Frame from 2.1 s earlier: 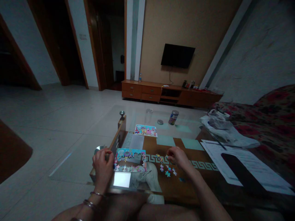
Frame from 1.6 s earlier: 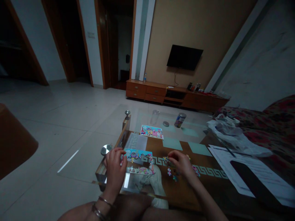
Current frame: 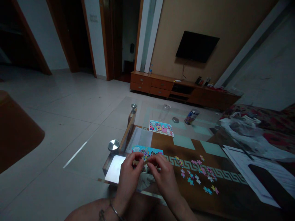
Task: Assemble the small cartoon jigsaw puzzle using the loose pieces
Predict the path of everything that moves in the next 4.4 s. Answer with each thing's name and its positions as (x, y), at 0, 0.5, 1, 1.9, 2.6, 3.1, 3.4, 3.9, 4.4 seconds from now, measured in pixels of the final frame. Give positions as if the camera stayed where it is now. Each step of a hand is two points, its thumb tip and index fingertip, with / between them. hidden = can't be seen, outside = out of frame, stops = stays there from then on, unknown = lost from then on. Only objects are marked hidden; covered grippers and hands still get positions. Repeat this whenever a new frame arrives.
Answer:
small blue multicolored puzzle piece: (146, 162) (147, 165) (152, 173) (152, 174) (150, 170) (146, 158) stops
left hand: (144, 159)/(144, 157) (146, 166)/(144, 168) (154, 177)/(150, 182) (152, 172)/(150, 183) (148, 167)/(148, 178) (139, 164)/(144, 160) (140, 167)/(145, 160) (141, 167)/(146, 161) (143, 168)/(149, 162)
right hand: (149, 162)/(148, 164) (150, 169)/(148, 168) (157, 175)/(154, 176) (158, 175)/(156, 178) (156, 172)/(154, 175) (151, 158)/(150, 161) (150, 157)/(150, 160) (150, 157)/(150, 160) (152, 158)/(152, 160)

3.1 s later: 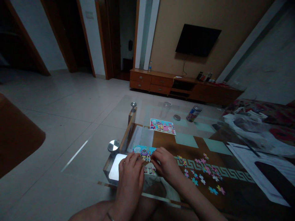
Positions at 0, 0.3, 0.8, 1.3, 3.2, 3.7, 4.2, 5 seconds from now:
left hand: (140, 166)/(146, 161) (141, 168)/(146, 160) (143, 168)/(148, 161) (145, 169)/(150, 163) (122, 154)/(123, 151) unknown
right hand: (153, 159)/(152, 161) (151, 157)/(152, 161) (151, 157)/(152, 160) (154, 158)/(153, 160) (246, 183)/(234, 174) (242, 176)/(232, 170) (210, 157)/(206, 155) (188, 164)/(185, 160)

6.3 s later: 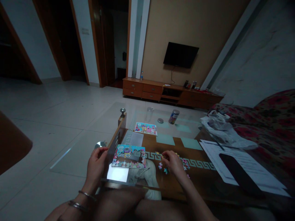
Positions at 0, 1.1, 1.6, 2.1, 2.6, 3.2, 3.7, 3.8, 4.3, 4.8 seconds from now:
small yellow patterned puzzle piece: (162, 158) (163, 159) (164, 158) (164, 159) (155, 154) (132, 153) (128, 153) (128, 153) (127, 154) (122, 158)
left hand: (108, 150)/(107, 149) (108, 150)/(108, 150) (108, 151)/(107, 149) (108, 151)/(109, 150) (112, 153)/(114, 151) (122, 161)/(125, 157) (120, 160)/(124, 157) (120, 161)/(124, 157) (120, 160)/(124, 155) (121, 158)/(121, 159)
right hand: (165, 159)/(163, 157) (168, 161)/(163, 156) (169, 159)/(166, 158) (167, 159)/(166, 159) (158, 154)/(155, 156) (135, 155)/(131, 154) (133, 151)/(129, 151) (133, 151)/(130, 151) (131, 152)/(132, 154) (122, 161)/(125, 162)

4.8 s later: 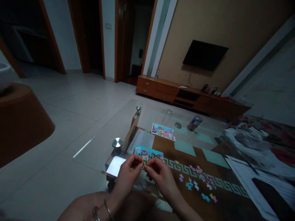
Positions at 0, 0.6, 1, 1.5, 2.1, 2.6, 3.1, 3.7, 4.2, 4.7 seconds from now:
small yellow patterned puzzle piece: (145, 164) (145, 172) (146, 170) (145, 163) (145, 163) (145, 163) (146, 164) (146, 163) (147, 164) (148, 164)
left hand: (143, 163)/(143, 164) (145, 169)/(143, 171) (144, 167)/(145, 169) (140, 168)/(144, 162) (140, 170)/(145, 165) (139, 170)/(145, 164) (139, 169)/(146, 164) (140, 169)/(147, 165) (142, 171)/(148, 166) (142, 171)/(148, 165)
right hand: (145, 166)/(147, 169) (148, 176)/(147, 180) (149, 174)/(149, 177) (150, 166)/(149, 167) (150, 166)/(149, 167) (151, 166)/(148, 167) (151, 165)/(148, 164) (150, 164)/(145, 163) (151, 163)/(147, 162) (151, 161)/(148, 161)

